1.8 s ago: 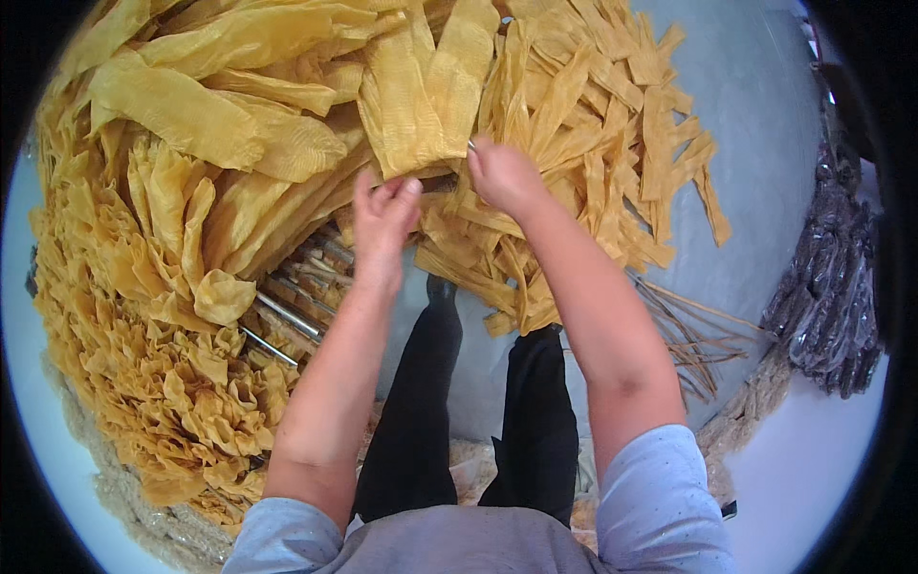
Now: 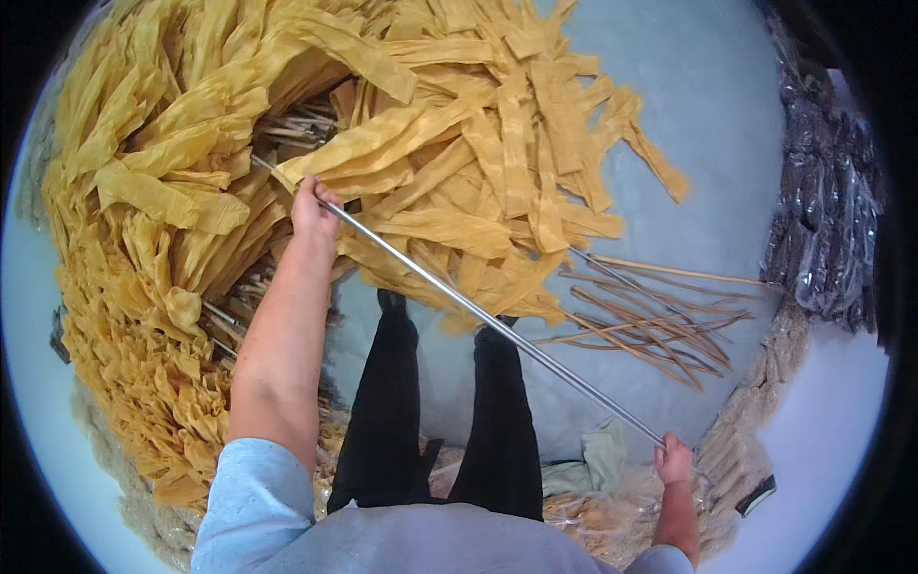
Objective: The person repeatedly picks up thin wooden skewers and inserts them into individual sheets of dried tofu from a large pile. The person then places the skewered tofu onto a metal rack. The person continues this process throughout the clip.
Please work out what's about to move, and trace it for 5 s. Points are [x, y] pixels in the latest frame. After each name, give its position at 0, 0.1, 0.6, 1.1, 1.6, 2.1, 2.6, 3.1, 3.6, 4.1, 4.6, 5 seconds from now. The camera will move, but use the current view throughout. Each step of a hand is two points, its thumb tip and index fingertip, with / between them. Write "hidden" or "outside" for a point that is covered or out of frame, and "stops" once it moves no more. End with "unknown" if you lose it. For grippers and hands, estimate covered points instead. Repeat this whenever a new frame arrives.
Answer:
pair of shiny metal rods: [466, 304] [497, 307] [578, 371] [612, 367] hidden hidden hidden hidden hidden hidden hidden hidden
long bent wooden stick: hidden hidden hidden hidden hidden [262, 154] [333, 178] [426, 255] [473, 262] [564, 325] [610, 318] [659, 368]
small bunch of folded tofu sheets: [373, 146] [397, 140] [371, 224] [453, 218] [453, 218] [453, 218] [453, 218] [453, 218] [453, 218] hidden hidden hidden
bunch of yellow tofu strips: hidden hidden hidden hidden hidden [244, 115] [240, 120] [286, 125] [268, 115] [356, 87] [461, 76] [461, 76]
left hand: [311, 173]/[319, 180] [355, 186]/[366, 199] [361, 213]/[364, 232] [546, 309]/[549, 314] [353, 234]/[358, 230] [213, 148]/[217, 130] [224, 171]/[232, 145] [305, 201]/[315, 184] [330, 191]/[349, 175] [396, 226]/[414, 214] [337, 182]/[346, 160] [503, 281]/[518, 249]
right hand: [657, 449]/[662, 438] [638, 427]/[642, 415] [589, 386]/[599, 384] [602, 370]/[609, 364] [587, 320]/[586, 298] [277, 163]/[284, 150] [388, 220]/[400, 217] [464, 294]/[477, 288] [579, 345]/[603, 347] [584, 351]/[593, 341] [698, 398]/[704, 408] [706, 417]/[709, 430]

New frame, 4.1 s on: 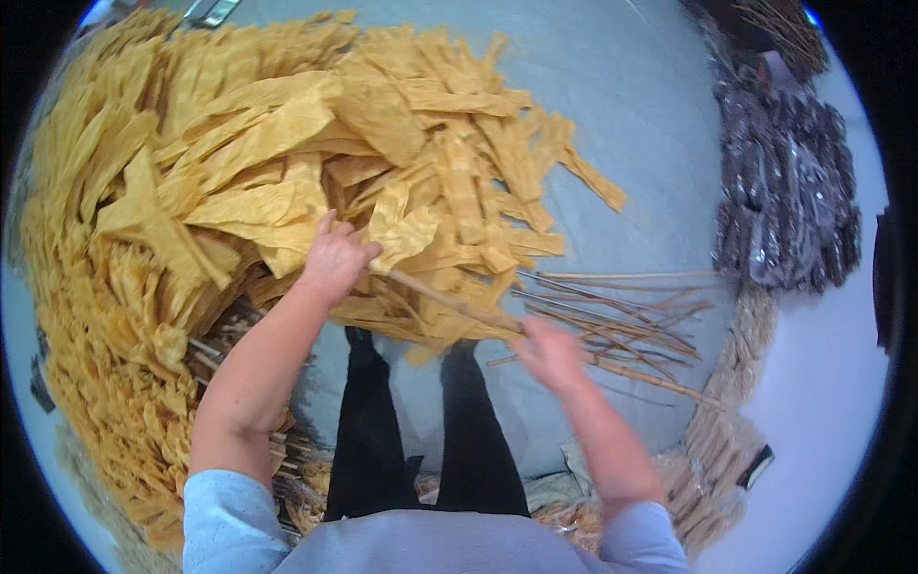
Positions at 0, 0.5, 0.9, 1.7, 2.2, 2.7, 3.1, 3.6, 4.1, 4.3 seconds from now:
long bent wooden stick: [509, 327] [552, 316] [605, 350] hidden hidden hidden hidden hidden hidden hidden
light brown wooden stick: hidden hidden hidden hidden hidden hidden hidden [245, 183] [242, 190] [274, 197]
bunch of yellow tofu strips: [308, 143] [388, 128] [388, 128] [388, 128] [217, 196] [309, 126] [323, 99] stops
left hand: [350, 260]/[364, 247] [297, 225]/[303, 206] [444, 293]/[453, 264] [340, 245]/[327, 225] [178, 206]/[170, 219] [312, 163]/[299, 150] [244, 197]/[249, 198] [235, 164]/[238, 167] [221, 169]/[228, 169] [225, 171]/[234, 170]
right hand: [531, 347]/[539, 338] [653, 371]/[661, 380] [670, 391]/[676, 402] [522, 327]/[522, 315] [269, 191]/[286, 202] [379, 155]/[387, 148] [266, 183]/[270, 172] [264, 186]/[268, 180] [260, 197]/[262, 190] [234, 196]/[235, 186]

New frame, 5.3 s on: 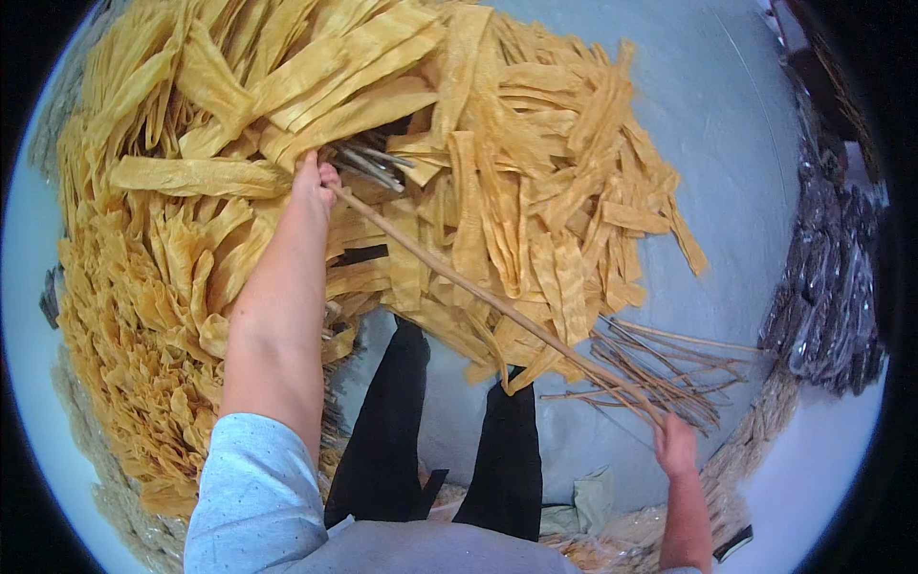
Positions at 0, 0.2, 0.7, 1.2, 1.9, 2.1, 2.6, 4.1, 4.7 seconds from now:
light brown wooden stick: [495, 301] [520, 335] [614, 381] [605, 387] hidden hidden hidden hidden hidden
dark curved wooden stick: hidden hidden hidden hidden [381, 173] [360, 167] [462, 234] [639, 403] hidden
left hand: [312, 152]/[319, 154] [348, 164]/[353, 169] [448, 216]/[442, 225] [527, 306]/[526, 293] [363, 159]/[359, 140] [347, 149]/[339, 122] [330, 133]/[312, 104] [570, 335]/[561, 314] [364, 166]/[374, 149]
right hand: [654, 431]/[660, 422] [535, 365]/[541, 347] [646, 431]/[650, 423] [688, 456]/[690, 443] [394, 188]/[399, 180] [376, 179]/[390, 186] [565, 339]/[575, 345] [644, 423]/[651, 410] [419, 188]/[421, 177]

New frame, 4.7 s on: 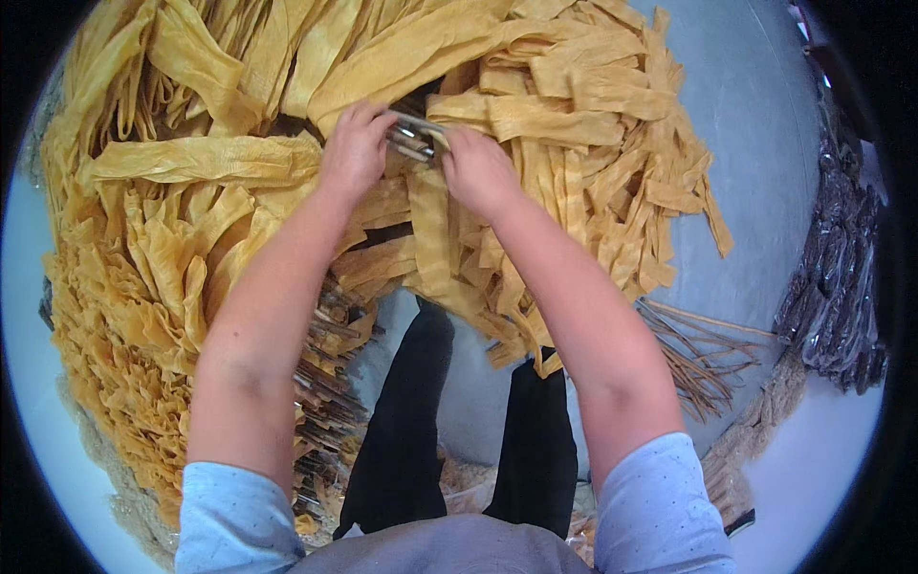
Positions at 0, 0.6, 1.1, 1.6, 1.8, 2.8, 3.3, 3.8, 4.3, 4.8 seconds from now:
gray-brown wooden stick: [419, 123] [405, 133] [510, 247] [521, 256] [577, 299] hidden hidden hidden hidden hidden
thin tan wooden stick: hidden hidden hidden hidden hidden [384, 141] [367, 138] [419, 182] [472, 225] [604, 344]
left hand: [378, 134]/[390, 113] [290, 104]/[332, 66] [299, 141]/[344, 92] [317, 143]/[344, 121] [320, 151]/[340, 125] [460, 231]/[465, 203] [383, 165]/[382, 162] [349, 117]/[349, 120] [354, 128]/[347, 137] [369, 138]/[360, 147]
right hand: [450, 160]/[451, 146] [474, 172]/[501, 182] [655, 371]/[666, 370] [555, 287]/[568, 292] [695, 415]/[708, 423] [688, 380]/[699, 359] [401, 163]/[410, 160] [504, 247]/[524, 253] [451, 216]/[471, 221] [704, 451]/[713, 456]

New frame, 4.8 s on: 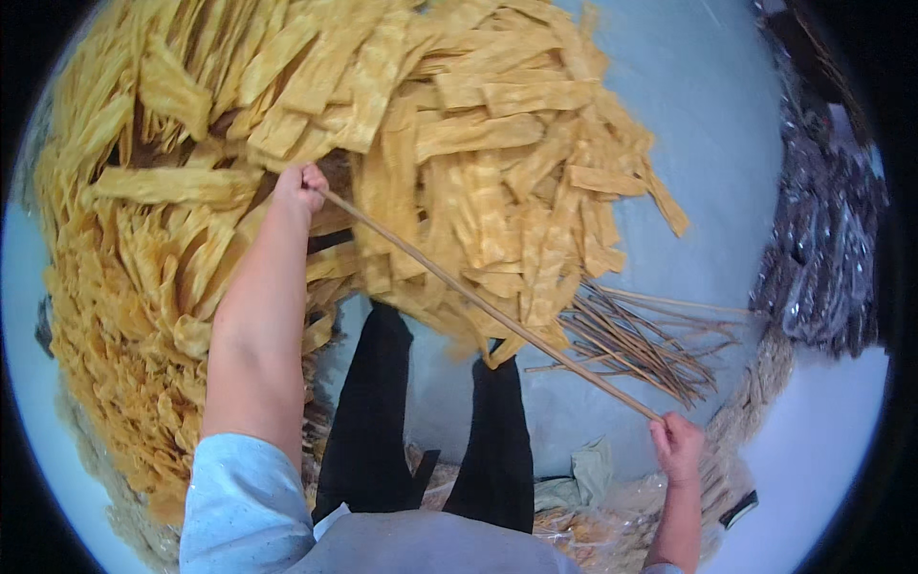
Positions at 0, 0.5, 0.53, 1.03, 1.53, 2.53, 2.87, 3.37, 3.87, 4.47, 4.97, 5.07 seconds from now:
thin tan wooden stick: [480, 304] [591, 389] [592, 392] [629, 356] hidden hidden hidden hidden hidden hidden hidden hidden
thick wooden stick and metal rod: hidden hidden hidden hidden hidden [402, 217] [449, 281] [470, 287] [560, 325] [562, 322] hidden hidden
wide bunch of folded tofu sheets: [294, 132] [330, 174] [331, 175] [322, 176] [268, 124] [333, 169] [308, 155] [382, 181] [412, 163] [421, 175] [400, 184] [395, 182]
left hand: [306, 159]/[297, 168] [354, 208]/[353, 220] [359, 212]/[357, 225] [344, 203]/[344, 210] [211, 179]/[219, 189] [310, 163]/[316, 152] [302, 164]/[314, 164] [405, 217]/[413, 220] [402, 190]/[411, 198] [441, 226]/[440, 233] [389, 247]/[386, 245] [385, 252]/[377, 247]
right hand: [647, 425]/[660, 430] [554, 360]/[555, 349] [541, 352]/[541, 340] [690, 409]/[695, 396] [441, 224]/[435, 212] [419, 242]/[431, 235] [576, 396]/[585, 392] [479, 309]/[497, 303] [657, 420]/[668, 417] [592, 345]/[594, 327] [503, 235]/[501, 224] [402, 190]/[398, 180]

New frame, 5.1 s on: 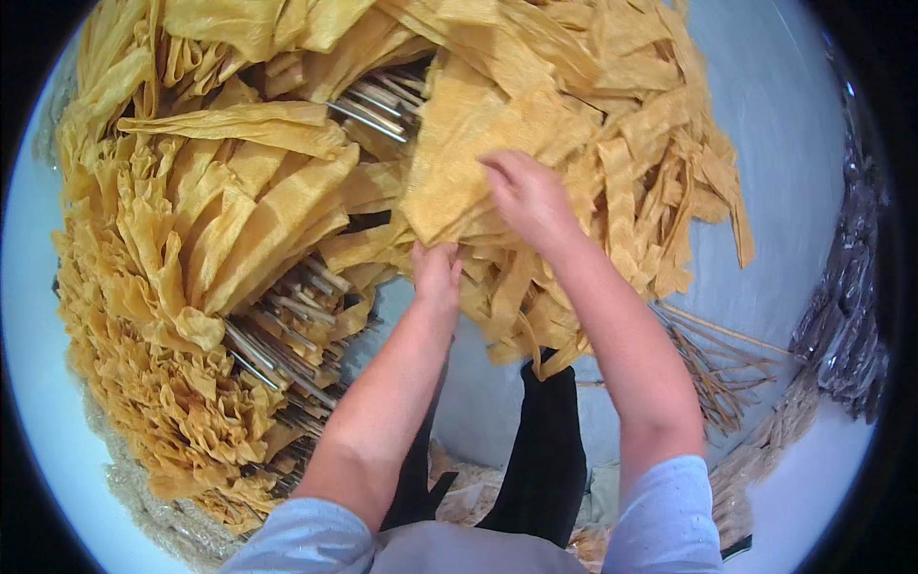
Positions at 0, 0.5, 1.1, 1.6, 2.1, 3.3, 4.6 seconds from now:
steel rod paired with a stick: [367, 121] [367, 112] [490, 261] [558, 352] [583, 380] hidden hidden
long folded tofu sheet: [234, 123] [234, 123] [234, 123] [234, 123] [234, 123] [344, 132] hidden
stack of flat tofu sheets: hidden hidden [362, 65] outside [402, 80] [485, 132] hidden
left hand: [452, 242]/[441, 234] [360, 186]/[359, 180] [351, 119]/[352, 121] [376, 130]/[375, 152] [382, 153]/[379, 164] [371, 146]/[383, 169] [357, 99]/[364, 99]
right hand: [494, 172]/[489, 159] [376, 122]/[389, 123] [618, 397]/[624, 395] [506, 296]/[509, 286] [636, 460]/[648, 460] [583, 283]/[582, 256] [366, 119]/[373, 113]

